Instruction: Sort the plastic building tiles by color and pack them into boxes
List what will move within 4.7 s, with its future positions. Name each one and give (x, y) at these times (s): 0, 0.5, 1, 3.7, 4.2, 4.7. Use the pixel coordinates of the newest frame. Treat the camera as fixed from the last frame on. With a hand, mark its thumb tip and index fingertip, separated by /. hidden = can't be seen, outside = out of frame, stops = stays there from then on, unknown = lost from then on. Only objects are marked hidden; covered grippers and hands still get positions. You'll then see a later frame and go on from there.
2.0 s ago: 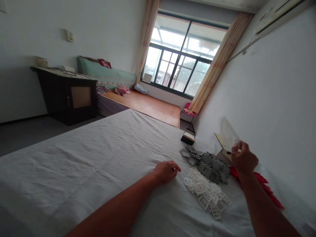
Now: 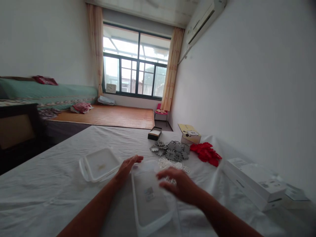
clear plastic container: (151, 196) (154, 188) (155, 187) (154, 196) (152, 197) (149, 198)
handful of red tiles: hidden (208, 149) (208, 151) (147, 203) stops
handful of red tiles: hidden hidden hidden hidden (204, 139) (148, 180)
left hand: (138, 155)/(143, 158) (140, 156)/(145, 159) (140, 156)/(145, 159) (139, 157)/(144, 164) stops
right hand: (165, 184)/(160, 175) (197, 152)/(198, 144) (206, 151)/(202, 145) unknown

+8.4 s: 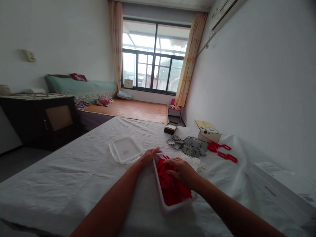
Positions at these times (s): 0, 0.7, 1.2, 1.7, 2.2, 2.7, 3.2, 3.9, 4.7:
clear plastic container: (173, 184) (171, 180) (171, 177) (172, 180) (173, 183) (174, 184) stops
handful of red tiles: (213, 147) (212, 146) (213, 147) (220, 147) (190, 148) (170, 170) (170, 170) (170, 170) (167, 168)
red tile: hidden hidden hidden hidden hidden (169, 149) (170, 147) (172, 161) hidden
left hand: (159, 147)/(163, 153) (161, 147)/(163, 153) (161, 147)/(163, 153) (161, 147)/(162, 153) (160, 148)/(162, 154) (160, 148)/(163, 154) (161, 149)/(164, 156) (162, 163)/(163, 164) (159, 150)/(161, 151)
right hand: (169, 173)/(162, 165) (212, 153)/(211, 142) (214, 151)/(211, 144) (223, 151)/(220, 146) (193, 155)/(191, 150) (187, 149)/(183, 147) (170, 149)/(171, 149) (181, 166)/(179, 168) (167, 165)/(163, 167)

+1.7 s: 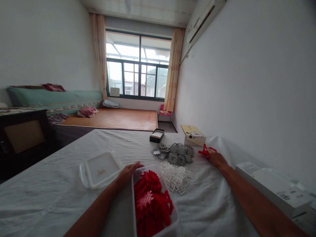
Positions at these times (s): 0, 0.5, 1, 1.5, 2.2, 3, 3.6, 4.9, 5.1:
clear plastic container: (155, 201) (153, 207) (153, 208) (153, 207) (150, 212) (153, 211) (155, 199) (152, 209) (152, 209)
handful of red tiles: (206, 151) (173, 160) (149, 191) (149, 191) (149, 191) (145, 190) hidden hidden hidden
red tile: hidden hidden (151, 163) (153, 160) (147, 181) hidden hidden hidden hidden
handful of red tiles: hidden (212, 161) (212, 161) (212, 161) (212, 161) (212, 161) (210, 151) (202, 169) (201, 169)
left hand: (141, 162)/(145, 168) (140, 163)/(145, 170) (139, 163)/(145, 170) (140, 164)/(146, 172) (139, 183)/(141, 185) (137, 166)/(142, 167) (140, 165)/(144, 166) stops
right hand: (208, 156)/(206, 150) (174, 167)/(173, 162) (169, 161)/(166, 159) (154, 162)/(155, 162) (160, 184)/(159, 187) (144, 185)/(141, 188) (201, 150)/(209, 148) (201, 174)/(201, 163) (200, 174)/(201, 167)

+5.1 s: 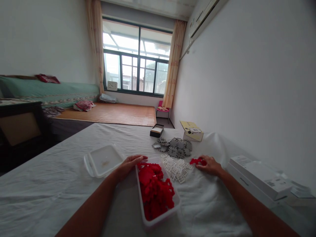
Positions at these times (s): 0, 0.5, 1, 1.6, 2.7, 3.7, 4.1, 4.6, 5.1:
clear plastic lid: (104, 161) (104, 161) (104, 161) (104, 161) (104, 161) (103, 142) (131, 152) (155, 187) (156, 188)
clear plastic container: (157, 194) (157, 193) (156, 193) (156, 194) (156, 201) (161, 207) (161, 207) (158, 204) (159, 205)
handful of red tiles: (198, 161) (199, 161) (194, 161) (181, 166) (152, 191) hidden hidden hidden hidden
left hand: (143, 158)/(147, 158) (143, 158)/(147, 159) (143, 158)/(147, 159) (142, 159)/(148, 160) (142, 156)/(145, 156) (94, 158)/(97, 152) (86, 141)/(95, 132) (143, 160)/(142, 158) (137, 164)/(138, 159)
right hand: (198, 166)/(199, 160) (200, 165)/(198, 159) (198, 168)/(191, 161) (178, 172)/(176, 160) (153, 182)/(149, 180) (189, 204)/(183, 195) (196, 189)/(188, 173) (177, 198)/(175, 181) (176, 193)/(172, 179)

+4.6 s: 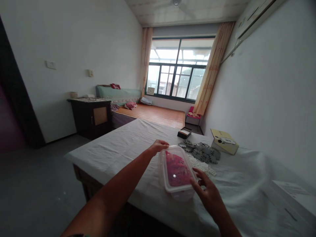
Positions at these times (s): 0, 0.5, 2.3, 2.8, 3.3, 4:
clear plastic lid: (177, 169) (178, 169) (248, 142) hidden hidden (236, 149)
clear plastic container: (178, 178) (179, 178) (247, 149) hidden hidden (235, 153)
left hand: (170, 147)/(170, 147) (166, 149)/(167, 147) (195, 152)/(193, 150) (188, 154)/(187, 153) (186, 156)/(186, 155) (166, 149)/(170, 148)
right hand: (193, 180)/(194, 170) (194, 179)/(192, 170) (266, 152)/(260, 148) unknown

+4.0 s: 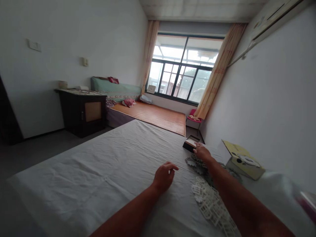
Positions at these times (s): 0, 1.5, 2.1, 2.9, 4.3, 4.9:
small black box: (191, 145) (188, 144) (188, 144) (173, 184) (179, 188) (189, 199)
white card insert: (192, 143) (188, 141) (185, 152) (177, 190) outside outside
handful of white tiles: hidden hidden hidden hidden (205, 190) (214, 184)
left hand: (172, 171)/(179, 170) (175, 173)/(182, 172) (175, 172)/(182, 172) (165, 161)/(164, 155) (168, 164)/(170, 162) (174, 170)/(177, 169)
right hand: (195, 150)/(195, 144) (189, 145)/(190, 146) (188, 143)/(188, 145) (192, 205)/(189, 208) (204, 198)/(200, 190) (209, 181)/(210, 175)

